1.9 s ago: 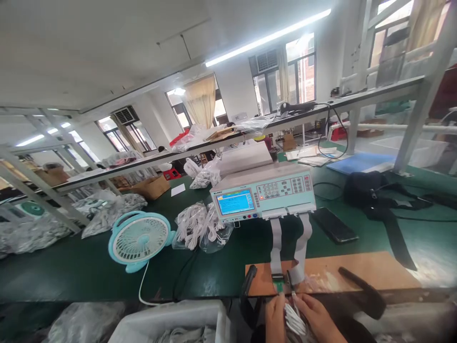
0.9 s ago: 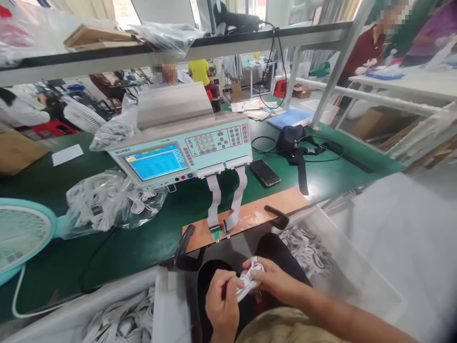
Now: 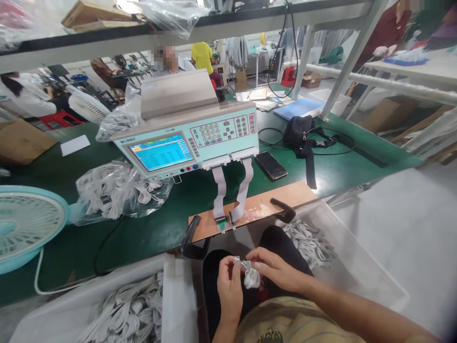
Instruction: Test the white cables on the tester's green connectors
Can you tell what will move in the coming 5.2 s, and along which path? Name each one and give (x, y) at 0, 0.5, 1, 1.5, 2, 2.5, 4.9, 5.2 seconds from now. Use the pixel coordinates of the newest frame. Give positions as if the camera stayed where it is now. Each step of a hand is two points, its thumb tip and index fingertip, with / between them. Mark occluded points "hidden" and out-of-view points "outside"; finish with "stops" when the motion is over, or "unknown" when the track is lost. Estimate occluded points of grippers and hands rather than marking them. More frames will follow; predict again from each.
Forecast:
coiled white cable: (251, 276) (248, 280) (238, 252) (238, 250) (238, 249) (234, 252) hidden hidden
coiled white cable: hidden hidden hidden hidden hidden hidden (232, 272) (236, 291)
left hand: (238, 263)/(237, 261) (238, 253)/(238, 256) (230, 241)/(229, 239) (228, 241)/(230, 249) (225, 236)/(230, 242) (147, 309)/(155, 301) (231, 244)/(234, 245) (220, 265)/(222, 257)
right hand: (255, 268)/(248, 264) (244, 259)/(246, 267) (235, 235)/(235, 240) (232, 233)/(236, 241) (231, 232)/(235, 240) (230, 238)/(233, 237) unknown

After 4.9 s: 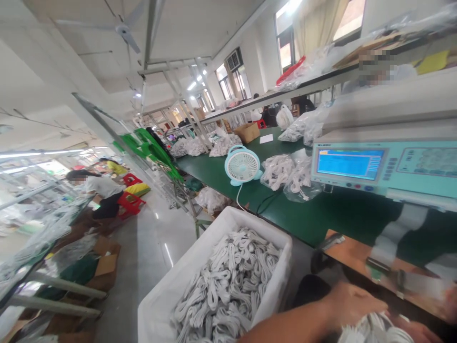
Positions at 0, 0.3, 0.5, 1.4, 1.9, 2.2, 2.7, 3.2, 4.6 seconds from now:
coiled white cable: (364, 333) outside outside outside outside outside (392, 336) (393, 322) (391, 311)
coiled white cable: hidden outside outside outside outside outside outside outside (370, 327)
left hand: (382, 305)/(383, 311) (362, 309)/(365, 304) outside outside (393, 336)/outside (387, 325)/(381, 336) (384, 301)/(382, 311) (383, 297)/(381, 297) (385, 283)/(380, 298)

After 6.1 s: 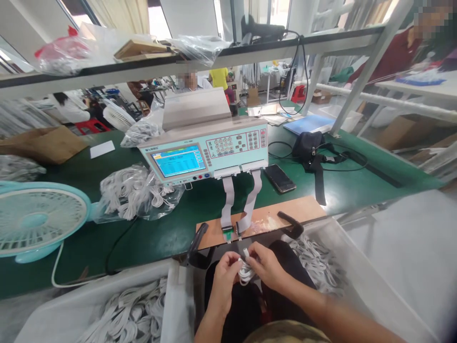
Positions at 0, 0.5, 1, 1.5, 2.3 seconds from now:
coiled white cable: (246, 272) (246, 269) (244, 263) (238, 262) (238, 262)
left hand: (244, 260)/(240, 261) (242, 264)/(242, 261) (235, 252)/(238, 262) (231, 247)/(236, 252) (230, 246)/(236, 245)
right hand: (250, 259)/(250, 261) (243, 250)/(246, 252) (239, 245)/(245, 250) stops

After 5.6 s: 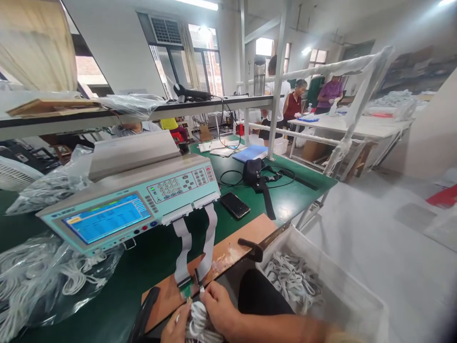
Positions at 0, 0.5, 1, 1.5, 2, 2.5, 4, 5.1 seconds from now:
coiled white cable: (199, 316) (246, 315) hidden hidden hidden hidden hidden hidden
coiled white cable: hidden outside outside (218, 342) (221, 338) (224, 334) (205, 311) (205, 315)
right hand: (202, 290)/(208, 298) (237, 294)/(245, 303) (222, 333)/(221, 339) outside (224, 339)/(228, 341) (224, 314)/(221, 316) (198, 290)/(203, 298) (198, 293)/(200, 302)

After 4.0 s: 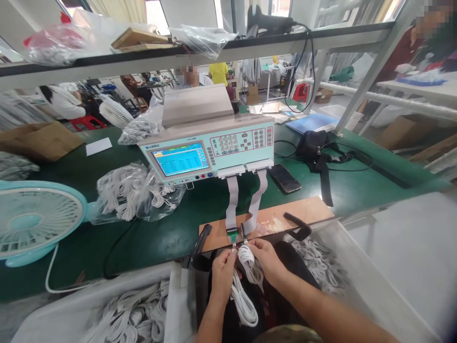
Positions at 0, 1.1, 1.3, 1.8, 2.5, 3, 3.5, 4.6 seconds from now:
coiled white cable: (248, 261) (248, 263) (247, 262) (265, 279) hidden hidden hidden hidden
coiled white cable: (243, 303) (242, 287) (242, 287) (263, 315) (279, 282) (261, 303) (255, 313) (247, 263)
left hand: (237, 249)/(239, 259) (237, 243)/(237, 255) (237, 244)/(236, 256) (247, 254)/(253, 259) (271, 292)/(268, 281) (251, 287)/(257, 290) (251, 273)/(252, 282) (240, 255)/(239, 251)
right hand: (245, 243)/(247, 251) (245, 245)/(244, 252) (245, 246)/(245, 252) (263, 254)/(268, 263) (272, 270)/(270, 277) (265, 289)/(261, 276) (265, 307)/(267, 312) (248, 247)/(252, 254)

